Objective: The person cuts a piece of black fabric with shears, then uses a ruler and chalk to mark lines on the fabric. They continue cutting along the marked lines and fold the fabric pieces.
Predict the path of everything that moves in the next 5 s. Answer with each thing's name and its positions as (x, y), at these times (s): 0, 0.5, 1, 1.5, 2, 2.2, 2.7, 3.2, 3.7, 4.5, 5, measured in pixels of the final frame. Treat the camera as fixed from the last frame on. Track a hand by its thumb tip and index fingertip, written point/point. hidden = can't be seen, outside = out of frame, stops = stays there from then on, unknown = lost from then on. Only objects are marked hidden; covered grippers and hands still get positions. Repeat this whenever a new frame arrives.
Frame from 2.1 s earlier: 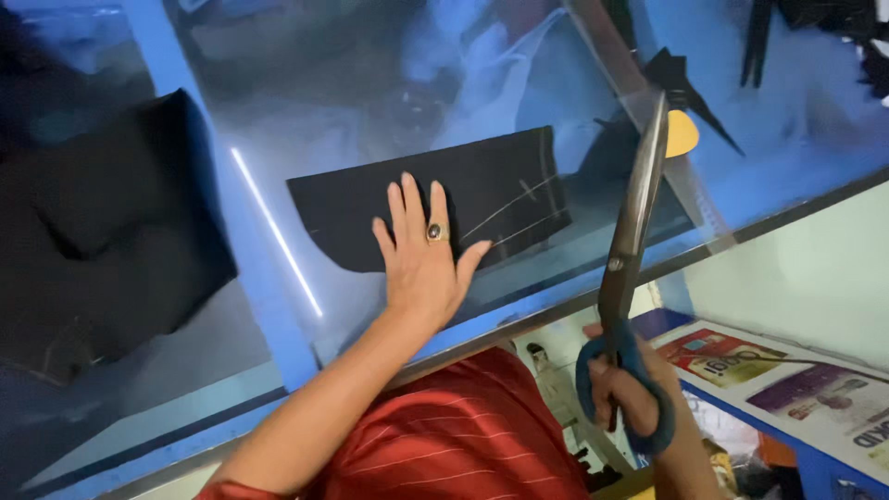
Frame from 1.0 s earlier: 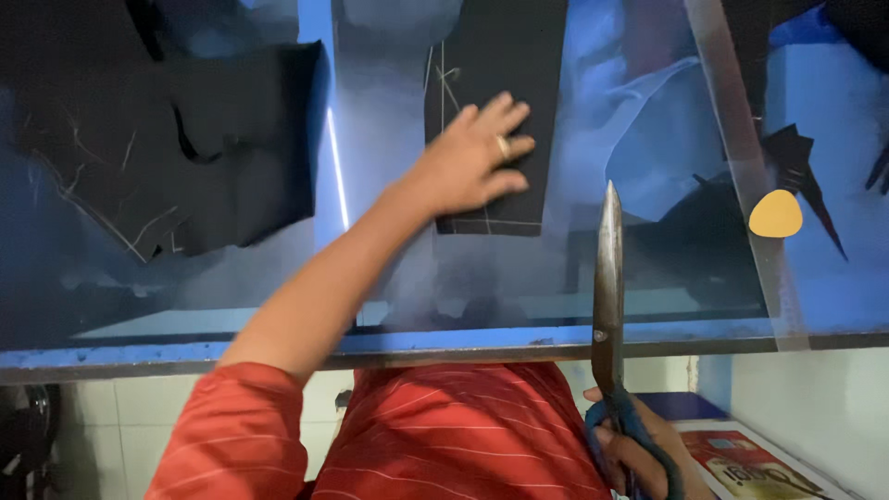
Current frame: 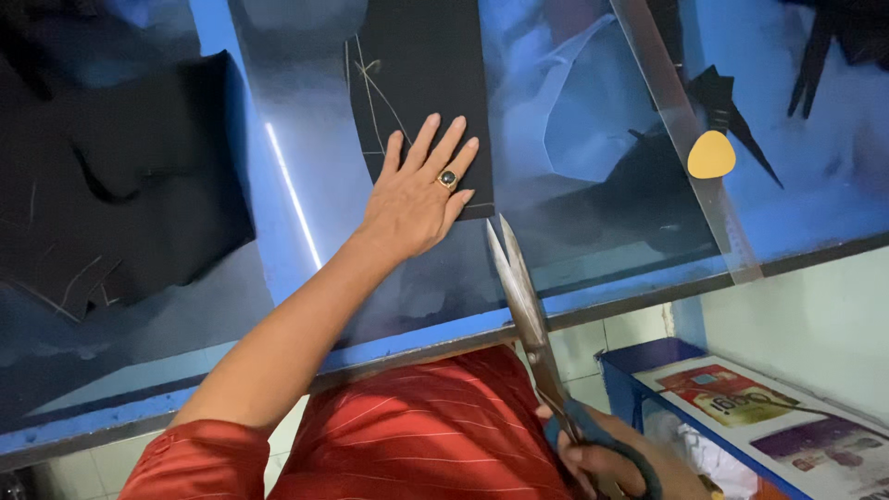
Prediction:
small chalk-marked black fabric piece: (421, 90) (403, 97) (403, 97) (399, 104) (399, 151) (405, 148) (404, 157) stops
large blue-handled shears: (538, 354) (510, 313) (511, 289) (496, 253) (518, 295) (518, 295) (487, 250) (477, 209) (481, 206) (461, 134) (458, 127)
left hand: (470, 199)/(476, 148) (471, 203)/(469, 154) (469, 206)/(467, 156) (468, 210)/(462, 157) (468, 242)/(461, 203) (462, 205)/(447, 146) (470, 241)/(443, 121) (470, 241)/(438, 118) (409, 113)/(423, 78) (422, 92)/(416, 36) (425, 90)/(417, 34)
right hand: (568, 447)/(535, 427) (537, 413)/(499, 369) (538, 387)/(504, 357) (521, 352)/(488, 321) (551, 384)/(518, 354) (551, 389)/(518, 357) (513, 342)/(484, 312) (505, 302)/(474, 274) (509, 304)/(479, 277) (482, 223)/(490, 251) (484, 218)/(495, 237)

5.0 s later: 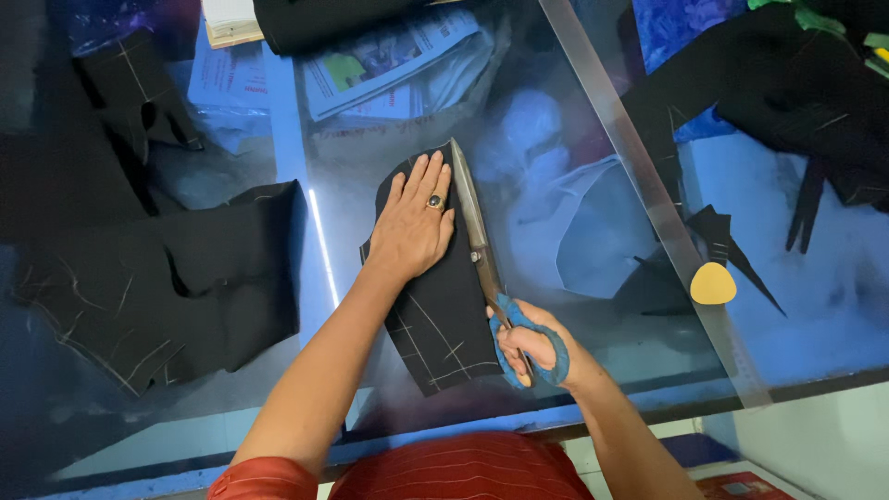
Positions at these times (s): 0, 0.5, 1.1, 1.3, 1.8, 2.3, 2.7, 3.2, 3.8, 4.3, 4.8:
small chalk-marked black fabric piece: (431, 271) (436, 269) (433, 271) (442, 274) (418, 268) (435, 300) (435, 283) (453, 287) (455, 301) stops
large blue-handled shears: (479, 256) (625, 272) (706, 348) (725, 348) (809, 285) (815, 249) (817, 247) (815, 248) (816, 251) (820, 243) (820, 243)
long clear plastic ruler: (650, 192) (650, 192) (650, 192) (650, 192) (650, 192) (650, 192) (650, 192) (650, 192) (650, 192) (650, 192) (669, 255)
yellow tailor's chalk: (713, 285) (713, 285) (713, 285) (713, 285) (713, 285) (713, 285) (713, 285) (713, 285) (713, 285) (714, 292) (760, 369)
left hand: (454, 218)/(450, 174) (488, 257)/(461, 179) (504, 419)/(515, 363) (508, 432)/(522, 376) (494, 324)/(468, 271) (478, 325)/(477, 271) (456, 275)/(405, 257) (507, 309)/(486, 255) (497, 324)/(472, 278) (503, 330)/(480, 284) (466, 248)/(453, 243)
right hand: (498, 337)/(507, 355) (607, 369)/(592, 347) (670, 430)/(658, 427) (691, 434)/(678, 422) (776, 360)/(825, 335) (781, 321)/(831, 294) (789, 315)/(837, 282) (800, 331)/(838, 293) (807, 336)/(829, 301) (702, 303)/(727, 281) (754, 370)/(761, 375)

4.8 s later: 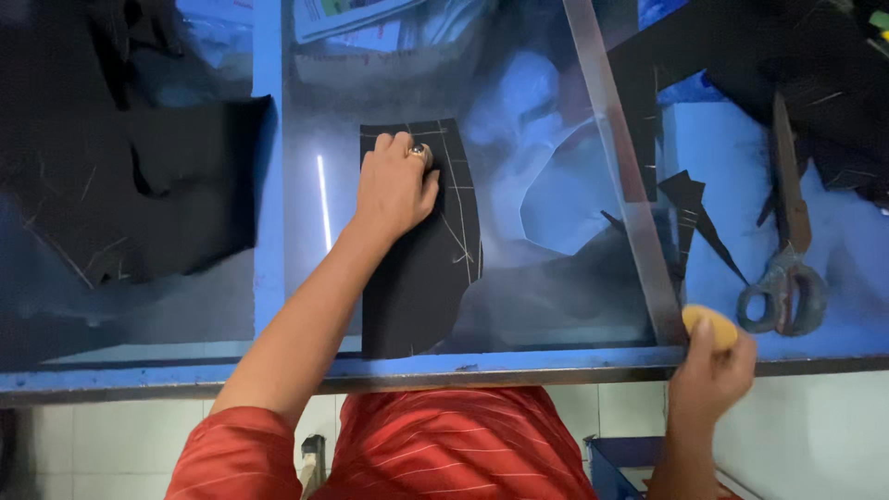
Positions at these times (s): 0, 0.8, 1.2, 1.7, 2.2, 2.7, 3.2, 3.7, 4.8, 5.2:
long clear plastic ruler: (632, 201) (419, 163) (434, 173) (425, 151) (429, 161) (439, 193) (441, 206) (427, 206) (413, 185) (412, 186)
yellow tailor's chalk: (710, 328) (540, 344) (490, 145) (477, 129) (468, 123) (485, 198) (494, 270) (495, 159) (458, 126) (421, 99)
left hand: (434, 181)/(423, 175) (435, 171)/(399, 128) (433, 163)/(407, 115) (434, 163)/(405, 109) (435, 165)/(406, 111) (446, 185)/(416, 127) (444, 206)/(417, 144) (409, 166)/(370, 117) (407, 163)/(378, 121) (408, 171)/(372, 111)
right hand: (707, 333)/(714, 339) (555, 344)/(547, 357) (497, 168)/(515, 154) (483, 141)/(499, 126) (472, 139)/(479, 117) (489, 211)/(494, 187) (505, 279)/(510, 254) (502, 174)/(517, 155) (463, 149)/(469, 125) (432, 119)/(437, 97)

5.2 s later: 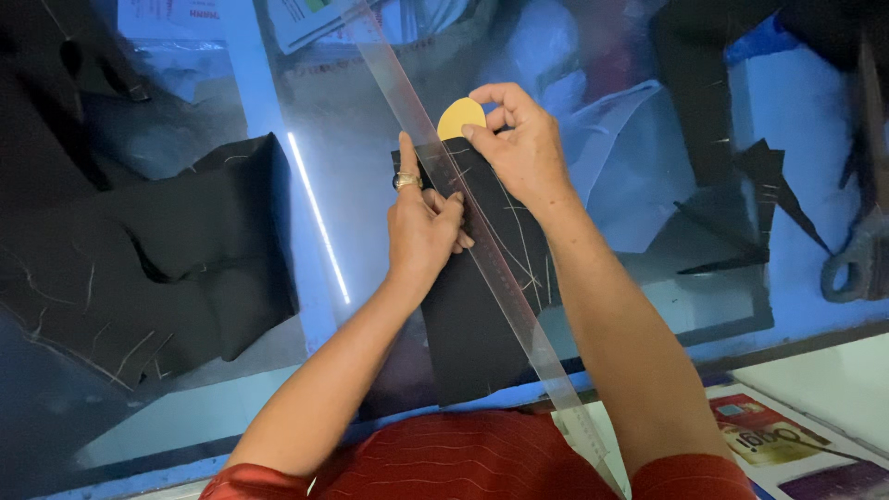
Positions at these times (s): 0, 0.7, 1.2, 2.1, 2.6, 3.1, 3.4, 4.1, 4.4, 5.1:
small chalk-marked black fabric piece: (474, 267) (475, 269) (478, 273) (478, 282) (513, 306) stops
long clear plastic ruler: (483, 247) (501, 263) (534, 300) (639, 251) (574, 349) (576, 352) (579, 348) (575, 345) stops
yellow tailor's chalk: (461, 122) (533, 231) (563, 273) (698, 384) (628, 418) (674, 351) (641, 343) (631, 350) (648, 329) (618, 382)
left hand: (456, 207)/(399, 141) (482, 241)/(423, 191) (518, 285)/(469, 261) (532, 288)/(505, 229) (542, 311)/(528, 265) (552, 311)/(537, 268) (554, 311)/(539, 267) (552, 308)/(536, 263) (551, 309)/(536, 264) (548, 309)/(542, 269)
right hand: (470, 138)/(473, 110) (536, 245)/(529, 209) (570, 285)/(553, 258) (710, 395)/(696, 377) (635, 426)/(628, 411) (674, 308)/(666, 323) (618, 318)/(636, 310) (624, 308)/(639, 319) (613, 316)/(635, 319) (580, 352)/(577, 353)

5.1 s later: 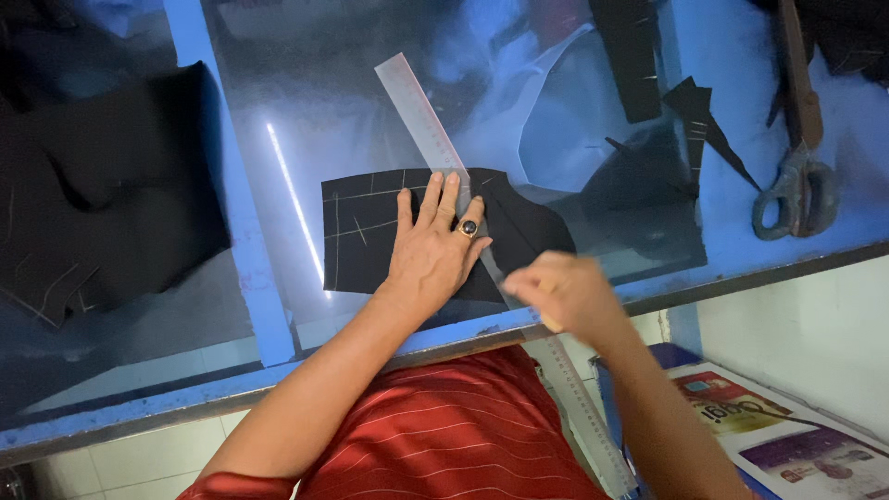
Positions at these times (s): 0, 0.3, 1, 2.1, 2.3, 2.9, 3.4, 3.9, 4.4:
small chalk-marked black fabric piece: (449, 237) (448, 238) (444, 239) (433, 200) stops
long clear plastic ruler: (510, 278) (511, 279) (506, 275) (528, 248) (527, 239) (526, 237) (526, 235) (528, 244) (611, 192)
yellow tailor's chalk: (550, 308) (530, 182) (614, 355) (631, 334) (665, 299) (540, 159) (525, 160) (633, 263) (689, 330)
left hand: (487, 245)/(479, 203) (482, 245)/(470, 216) (484, 247)/(466, 217) (501, 226)/(479, 179) (502, 224)/(482, 178) (503, 224)/(485, 177) (504, 225)/(484, 177) (503, 225)/(482, 177) (541, 250)/(499, 191)
right hand: (513, 281)/(512, 283) (525, 190)/(545, 153) (606, 350)/(599, 353) (633, 335)/(631, 336) (660, 303)/(666, 307) (540, 168)/(556, 142) (524, 172)/(532, 144) (639, 284)/(648, 242) (700, 329)/(688, 334)

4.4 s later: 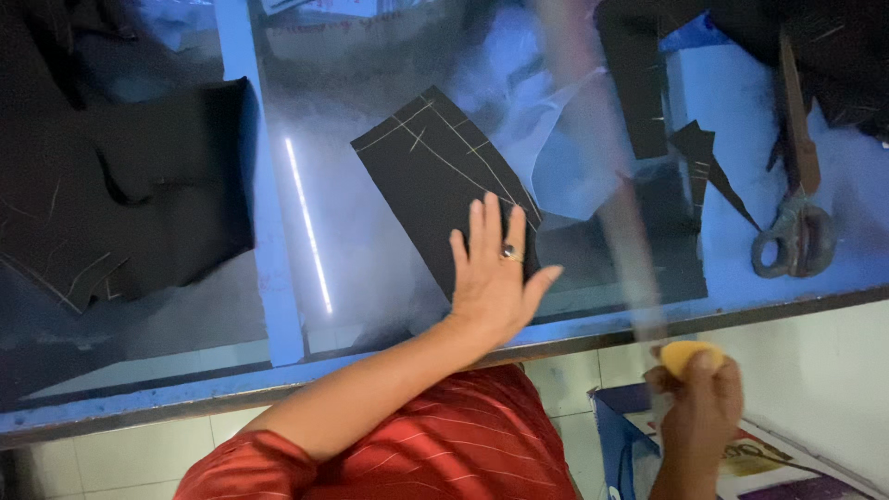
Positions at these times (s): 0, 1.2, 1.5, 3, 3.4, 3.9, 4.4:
small chalk-marked black fabric piece: (451, 215) (393, 233) (389, 234) (389, 234) (389, 234) (408, 249) (451, 270)
long clear plastic ruler: (621, 222) (516, 281) (505, 263) (490, 253) (483, 272) (575, 175) (518, 197)
yellow tailor's chalk: (692, 358) (593, 375) (617, 307) (525, 238) (591, 377) (663, 260) (452, 251)
left hand: (553, 271)/(515, 213) (479, 260)/(458, 209) (479, 261)/(462, 217) (480, 260)/(464, 216) (479, 258)/(461, 214) (495, 307)/(467, 241) (440, 300)/(401, 232)
right hand: (703, 358)/(691, 363) (601, 379)/(594, 377) (616, 315)/(619, 316) (524, 249)/(524, 223) (601, 374)/(590, 380) (671, 258)/(670, 272) (453, 262)/(463, 253)

